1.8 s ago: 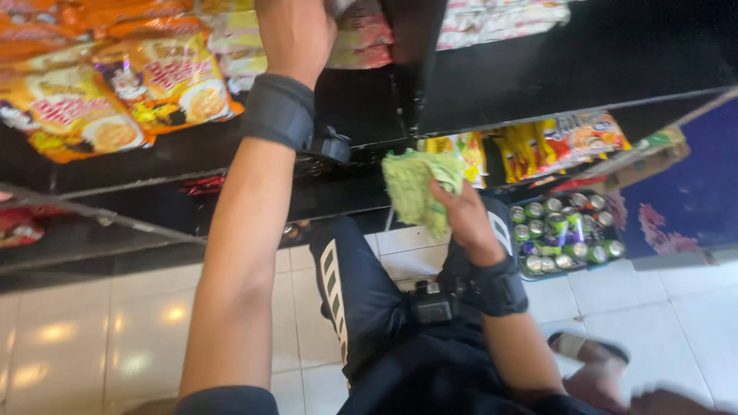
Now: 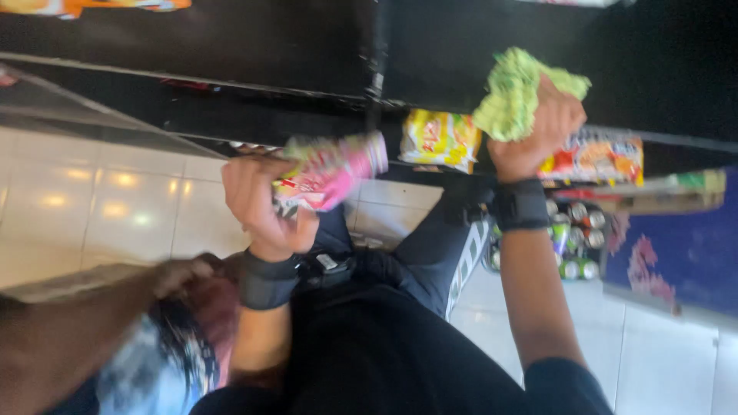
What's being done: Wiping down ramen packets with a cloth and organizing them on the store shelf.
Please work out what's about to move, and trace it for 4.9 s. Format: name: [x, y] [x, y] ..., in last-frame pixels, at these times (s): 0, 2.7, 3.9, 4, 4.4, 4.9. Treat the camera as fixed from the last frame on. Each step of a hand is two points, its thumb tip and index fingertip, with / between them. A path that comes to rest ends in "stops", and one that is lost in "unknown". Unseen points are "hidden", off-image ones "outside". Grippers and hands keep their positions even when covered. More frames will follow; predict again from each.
green cleaning cloth: [517, 92] hidden [353, 174] [395, 161] [310, 266] [323, 259]
pink Buldak ramen packet: [331, 173] [322, 212] [304, 217] [305, 211] [316, 203] [325, 206]
left hand: [316, 197]/[290, 159] [292, 232]/[312, 190] [329, 264]/[340, 197] [324, 263]/[335, 192] [309, 249]/[348, 192] [328, 260]/[346, 205]

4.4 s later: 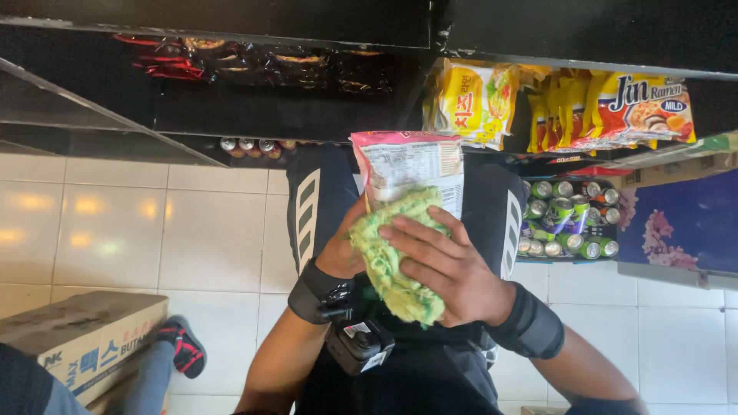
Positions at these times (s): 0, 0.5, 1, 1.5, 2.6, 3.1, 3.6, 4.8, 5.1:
green cleaning cloth: [394, 254] [401, 247] [392, 247] [429, 231] [433, 168] [409, 168] [464, 168] [397, 244] [417, 157]
pink Buldak ramen packet: [409, 184] [411, 189] [426, 183] [419, 153] [392, 143] [378, 180] [386, 193] [410, 175] [414, 225]
left hand: [384, 237]/[408, 180] [397, 249]/[406, 193] [372, 224]/[411, 182] [355, 169]/[391, 147] [424, 217]/[415, 153] [409, 237]/[408, 178] [372, 253]/[364, 180] [344, 178]/[406, 167] [375, 196]/[415, 185]
right hand: [425, 308]/[418, 255] [419, 285]/[397, 248] [410, 290]/[400, 253] [440, 262]/[456, 235] [424, 212]/[438, 153] [415, 218]/[407, 163] [460, 181]/[451, 155] [416, 278]/[408, 231] [408, 216]/[405, 162]

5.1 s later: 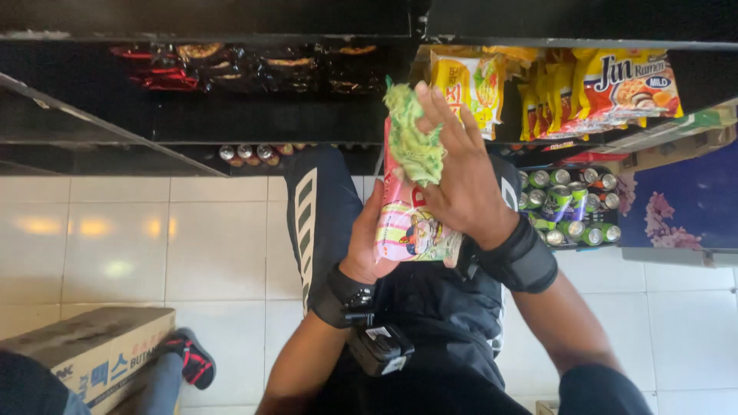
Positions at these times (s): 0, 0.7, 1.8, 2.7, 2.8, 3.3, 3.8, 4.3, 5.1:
green cleaning cloth: [413, 136] [397, 227] [480, 146] [410, 176] [452, 166] [455, 208] [445, 209] [467, 214] [466, 204]
pink Buldak ramen packet: [415, 207] [386, 156] [338, 139] [393, 239] [401, 232] [408, 205] [387, 205] [404, 250] [384, 211]
left hand: [374, 181]/[414, 167] [318, 176]/[377, 141] [285, 162]/[312, 125] [384, 255]/[398, 199] [383, 266]/[407, 192] [411, 253]/[386, 158] [391, 253]/[350, 159] [374, 244]/[418, 187] [316, 200]/[324, 200]
right hand: [407, 197]/[401, 142] [418, 268]/[415, 215] [469, 187]/[464, 138] [414, 206]/[414, 170] [454, 191]/[448, 163] [454, 223]/[445, 194] [434, 234]/[424, 202] [451, 237]/[447, 202] [451, 213]/[448, 183]

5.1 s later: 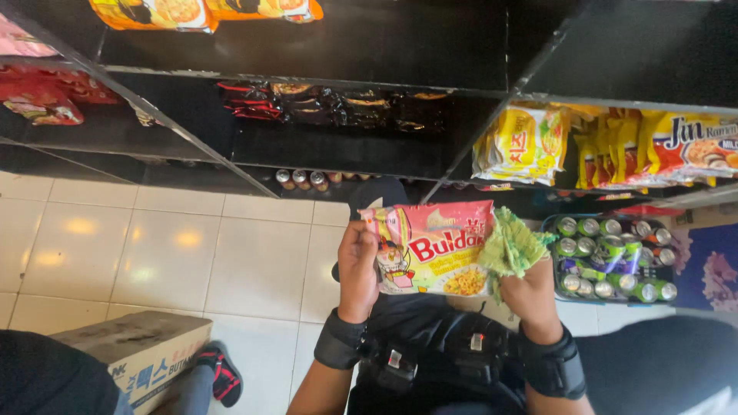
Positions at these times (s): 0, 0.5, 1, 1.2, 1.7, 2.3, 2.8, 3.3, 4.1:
green cleaning cloth: [511, 248] [515, 253] [548, 237] [570, 229] [447, 244] [642, 219] outside outside outside
pink Buldak ramen packet: [431, 249] [432, 260] [464, 242] [464, 220] [479, 209] [552, 164] outside outside outside
left hand: [369, 235]/[375, 235] [354, 227]/[364, 237] [414, 258]/[436, 235] [432, 233]/[453, 219] [457, 256]/[449, 214] [499, 161]/[525, 148] outside outside outside
right hand: [496, 256]/[493, 227] [505, 262]/[503, 234] [539, 238]/[550, 211] [532, 258]/[551, 213] [469, 268]/[466, 223] [661, 205]/[628, 186] outside unknown

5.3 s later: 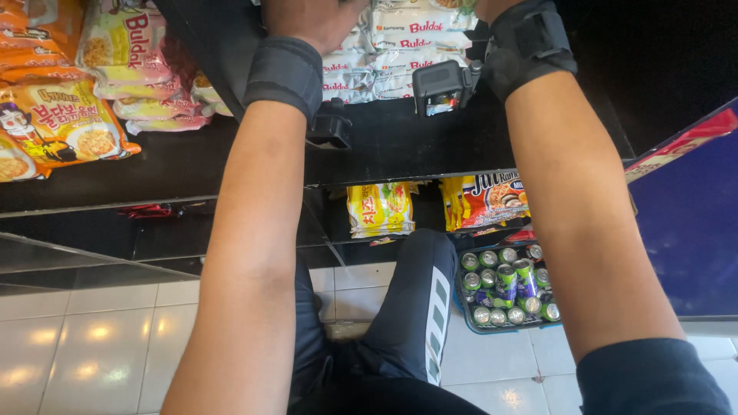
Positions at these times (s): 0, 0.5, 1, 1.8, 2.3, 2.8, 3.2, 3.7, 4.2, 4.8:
green cleaning cloth: [465, 6] outside outside [224, 197] [242, 55] [141, 157] [261, 315] [280, 341] [305, 369] [410, 310]
pink Buldak ramen packet: [208, 90] [208, 90] [208, 90] [208, 90] [232, 82] [128, 197] [203, 364] [271, 345] [333, 311] [335, 333]

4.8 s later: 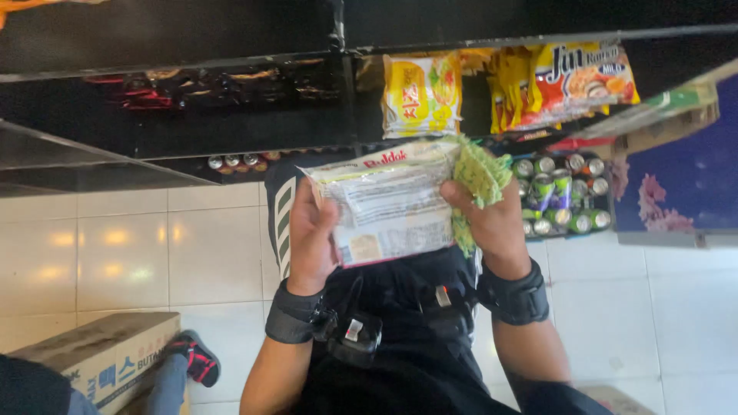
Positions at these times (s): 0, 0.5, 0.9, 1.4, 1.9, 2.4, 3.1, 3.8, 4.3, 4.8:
green cleaning cloth: [480, 184] [449, 185] [448, 175] [308, 240] [327, 208] [318, 231] [363, 178] [351, 189] [360, 177] [394, 141]
pink Buldak ramen packet: [390, 204] [358, 205] [355, 208] [341, 168] [345, 175] [352, 165] [306, 167] [296, 164] [301, 170] [331, 170]
left hand: [339, 206]/[338, 173] [303, 198]/[298, 203] [275, 184]/[325, 175] [271, 175]/[341, 160] [309, 203]/[323, 173] [281, 187]/[309, 172] [238, 177]/[285, 146] [255, 184]/[291, 151] [259, 179]/[306, 144] [263, 190]/[300, 152]
right hand: [444, 188]/[456, 157] [430, 176]/[433, 162] [437, 173]/[439, 154] [316, 282]/[289, 245] [320, 246]/[314, 198] [333, 263]/[324, 228] [349, 217]/[345, 180] [345, 235]/[341, 186] [353, 216]/[356, 181] [382, 184]/[379, 147]

